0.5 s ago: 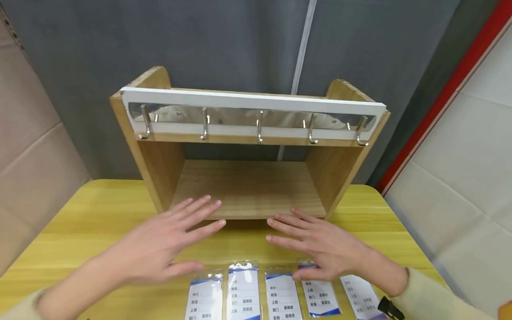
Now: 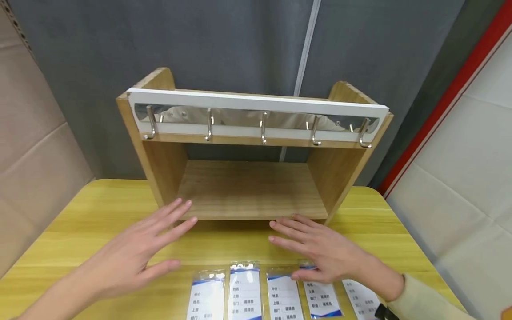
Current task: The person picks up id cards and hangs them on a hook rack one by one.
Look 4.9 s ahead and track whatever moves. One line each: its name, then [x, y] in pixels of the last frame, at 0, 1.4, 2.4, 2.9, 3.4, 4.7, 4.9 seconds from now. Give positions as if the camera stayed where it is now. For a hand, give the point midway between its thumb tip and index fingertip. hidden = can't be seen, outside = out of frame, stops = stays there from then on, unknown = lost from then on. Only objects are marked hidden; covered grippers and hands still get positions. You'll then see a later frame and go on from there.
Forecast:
left hand: [188, 242] [141, 222] [165, 205] [168, 202] [168, 203] [167, 208] [168, 207]
right hand: [279, 259] [248, 273] [227, 275] [217, 278] [216, 282] [218, 283] [216, 286]

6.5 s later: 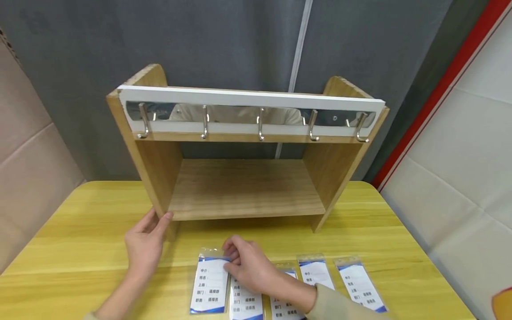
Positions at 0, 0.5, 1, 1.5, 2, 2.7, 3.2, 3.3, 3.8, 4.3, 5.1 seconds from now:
white and blue ID card in clear sleeve: [210, 282] [213, 270] [217, 255] [222, 237] [226, 225] [226, 206] [214, 195] [213, 193] [205, 189] [197, 180] [178, 171]
right hand: [222, 262] [225, 252] [230, 238] [235, 222] [238, 211] [238, 193] [227, 184] [226, 182] [217, 177] [210, 167] [190, 153]

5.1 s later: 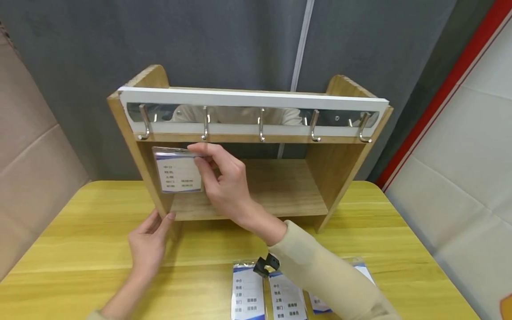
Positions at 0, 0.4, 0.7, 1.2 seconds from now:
white and blue ID card in clear sleeve: [179, 172] [171, 169] [166, 169] [154, 167]
right hand: [190, 153] [179, 151] [174, 152] [164, 151]

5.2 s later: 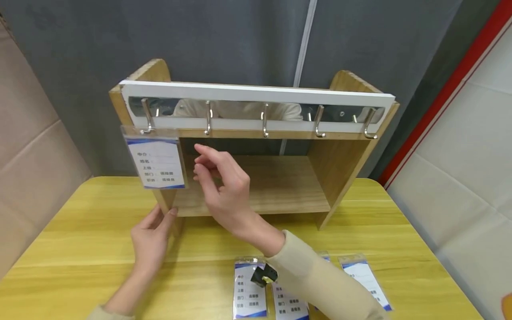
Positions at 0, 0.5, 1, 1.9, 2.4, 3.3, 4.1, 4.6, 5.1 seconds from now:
right hand: [192, 157] [213, 190] [231, 221] [253, 247] [255, 253] [254, 264] [254, 269] [253, 270] [251, 264]

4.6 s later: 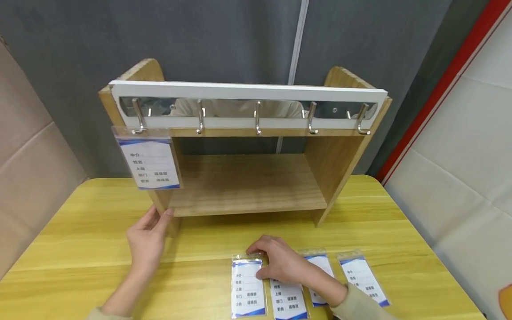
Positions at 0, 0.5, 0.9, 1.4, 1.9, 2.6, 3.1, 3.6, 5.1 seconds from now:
white and blue ID card in clear sleeve: [248, 285] [247, 282] [247, 277] [247, 274] [245, 270] [242, 250] [238, 231] [235, 216] [210, 181]
right hand: [250, 268] [249, 262] [249, 255] [248, 251] [247, 248] [247, 231] [246, 215] [243, 197] [221, 165]

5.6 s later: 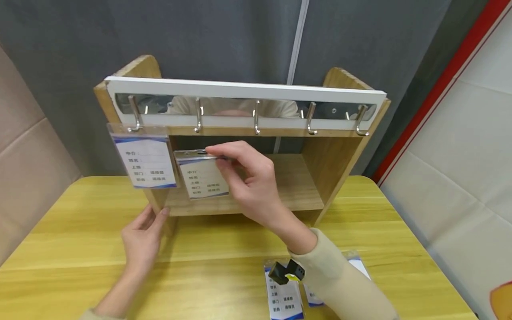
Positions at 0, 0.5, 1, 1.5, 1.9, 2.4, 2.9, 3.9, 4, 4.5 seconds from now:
white and blue ID card in clear sleeve: [203, 176] [196, 165] [195, 162] [195, 163] [195, 166] [199, 162] stops
right hand: [211, 156] [204, 143] [204, 137] [203, 135] [203, 134] [207, 133] [221, 141] [245, 173] [248, 179] [270, 204]

